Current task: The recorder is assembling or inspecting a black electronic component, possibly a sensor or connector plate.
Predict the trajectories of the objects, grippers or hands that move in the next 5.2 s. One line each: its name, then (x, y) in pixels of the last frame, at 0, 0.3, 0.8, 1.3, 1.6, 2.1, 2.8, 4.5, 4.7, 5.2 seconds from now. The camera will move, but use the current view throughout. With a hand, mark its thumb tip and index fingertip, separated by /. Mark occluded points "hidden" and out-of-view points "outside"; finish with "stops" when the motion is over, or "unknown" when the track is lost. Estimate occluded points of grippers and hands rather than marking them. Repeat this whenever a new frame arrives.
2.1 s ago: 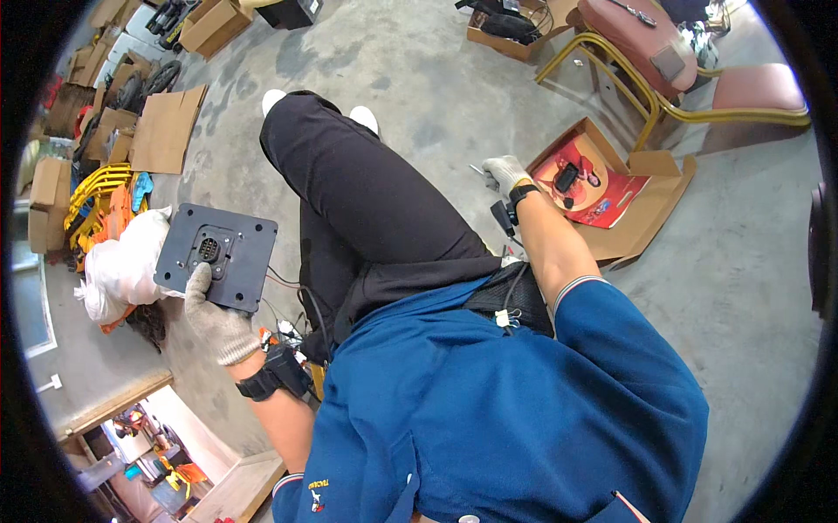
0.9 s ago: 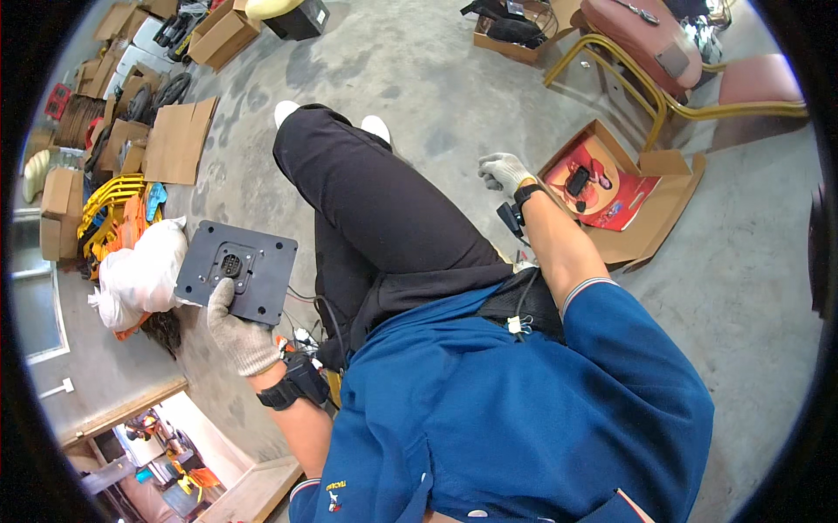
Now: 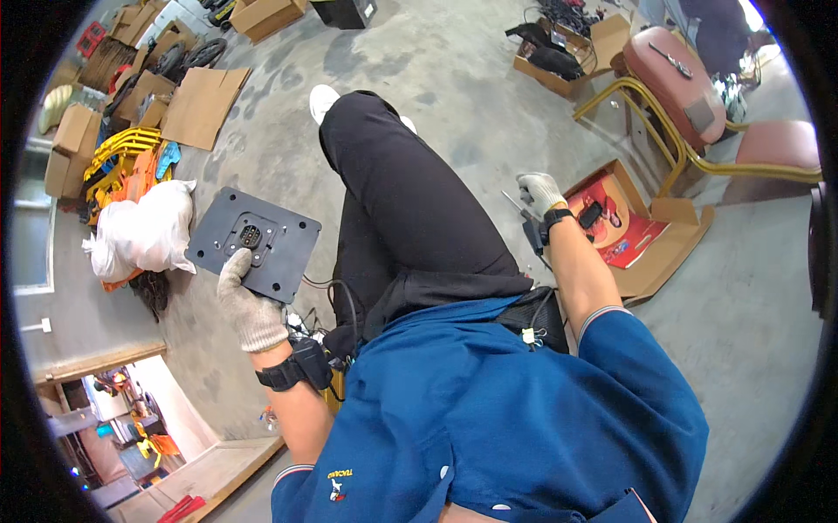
black square connector plate: (254, 243) (262, 238) (235, 242) (249, 235) (254, 233) stops
small metal hex key: hidden hidden hidden (272, 215) (271, 223) (266, 226) (265, 229) (262, 237) stops
left hand: (241, 252)/(240, 238) (260, 257)/(264, 244) (236, 263)/(244, 241) (268, 256)/(255, 220) (278, 251)/(256, 219) (281, 252)/(258, 220) (281, 251)/(258, 220) (284, 256)/(259, 217) stops
right hand: (518, 190)/(520, 187) (523, 145)/(520, 147) (430, 94)/(414, 87) (285, 213)/(270, 195) (281, 225)/(272, 210) (277, 226)/(272, 213) (274, 229)/(272, 217) (274, 240)/(267, 223) (276, 240)/(271, 224) (276, 246)/(265, 230)

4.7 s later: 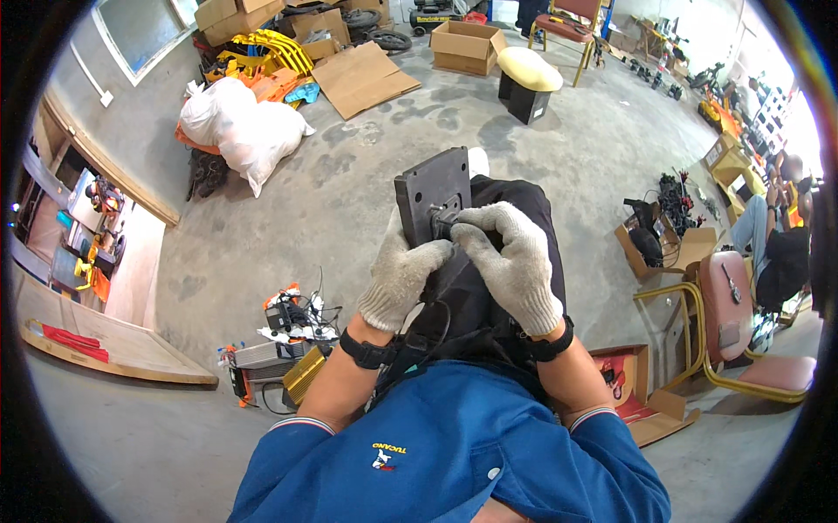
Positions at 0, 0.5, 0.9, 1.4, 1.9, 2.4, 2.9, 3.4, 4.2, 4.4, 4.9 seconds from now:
right hand: (458, 232)/(464, 220) (457, 236)/(460, 220) (457, 239)/(456, 221) (460, 230)/(463, 222) (468, 225)/(468, 232) (456, 231)/(460, 231) (464, 235)/(463, 232) (465, 228)/(471, 237) stops

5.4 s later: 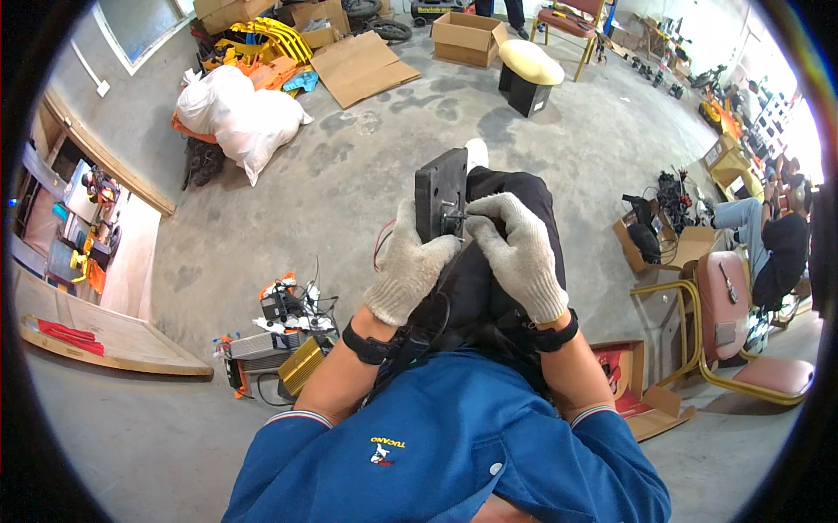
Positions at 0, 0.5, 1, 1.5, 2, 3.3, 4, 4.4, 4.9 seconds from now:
right hand: (473, 223)/(474, 213) (470, 220)/(473, 225) (466, 227)/(471, 217) (471, 229)/(472, 221) (478, 225)/(479, 230) (479, 223)/(477, 228) (479, 221)/(476, 229) (473, 227)/(474, 223) (478, 227)/(478, 229)

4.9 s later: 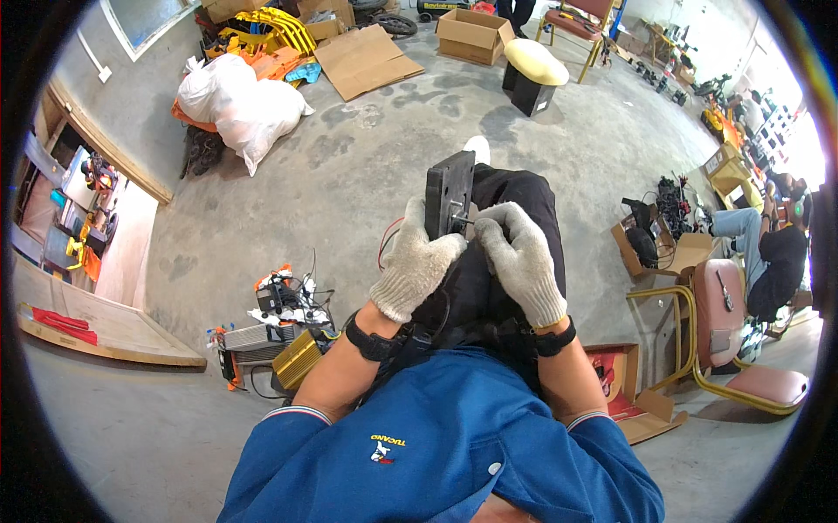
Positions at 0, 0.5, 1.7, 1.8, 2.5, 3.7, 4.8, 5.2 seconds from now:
black square connector plate: (449, 207) (447, 206) (461, 207) (461, 207) (459, 208) (459, 208) (371, 214) (380, 215)
left hand: (463, 241)/(451, 201) (458, 242)/(447, 204) (462, 249)/(454, 204) (462, 249)/(454, 204) (460, 251)/(456, 205) (464, 247)/(457, 208) (361, 207)/(362, 195) (368, 211)/(370, 200)
right hand: (481, 224)/(480, 226) (480, 228)/(482, 214) (469, 233)/(471, 219) (470, 233)/(472, 219) (468, 232)/(472, 221) (468, 233)/(472, 224) (558, 315)/(553, 323) (570, 309)/(565, 314)

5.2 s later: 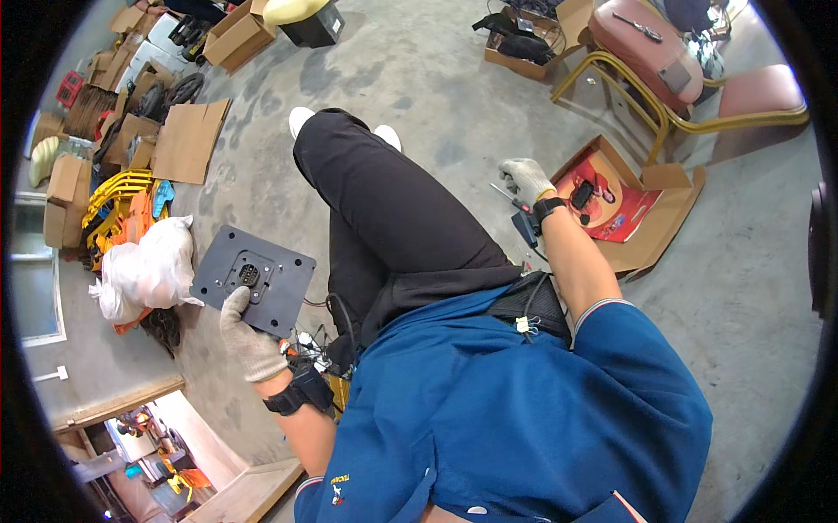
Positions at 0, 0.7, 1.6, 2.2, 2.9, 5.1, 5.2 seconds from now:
black square connector plate: (253, 280) (253, 260) (233, 259) (226, 268) (241, 260) stops
small metal hex key: hidden hidden hidden (300, 176) (279, 229) (289, 231) (289, 231)
left hand: (240, 290)/(238, 277) (243, 296)/(246, 286) (214, 288)/(232, 242) (214, 286)/(230, 254) (236, 274)/(256, 250) (230, 271)/(260, 243) (228, 271)/(260, 243)
right hand: (499, 165)/(500, 173) (333, 165)/(328, 170) (278, 239)/(278, 235) (303, 193)/(287, 169) (297, 227)/(287, 215) (288, 227)/(305, 217) (290, 228)/(305, 217)

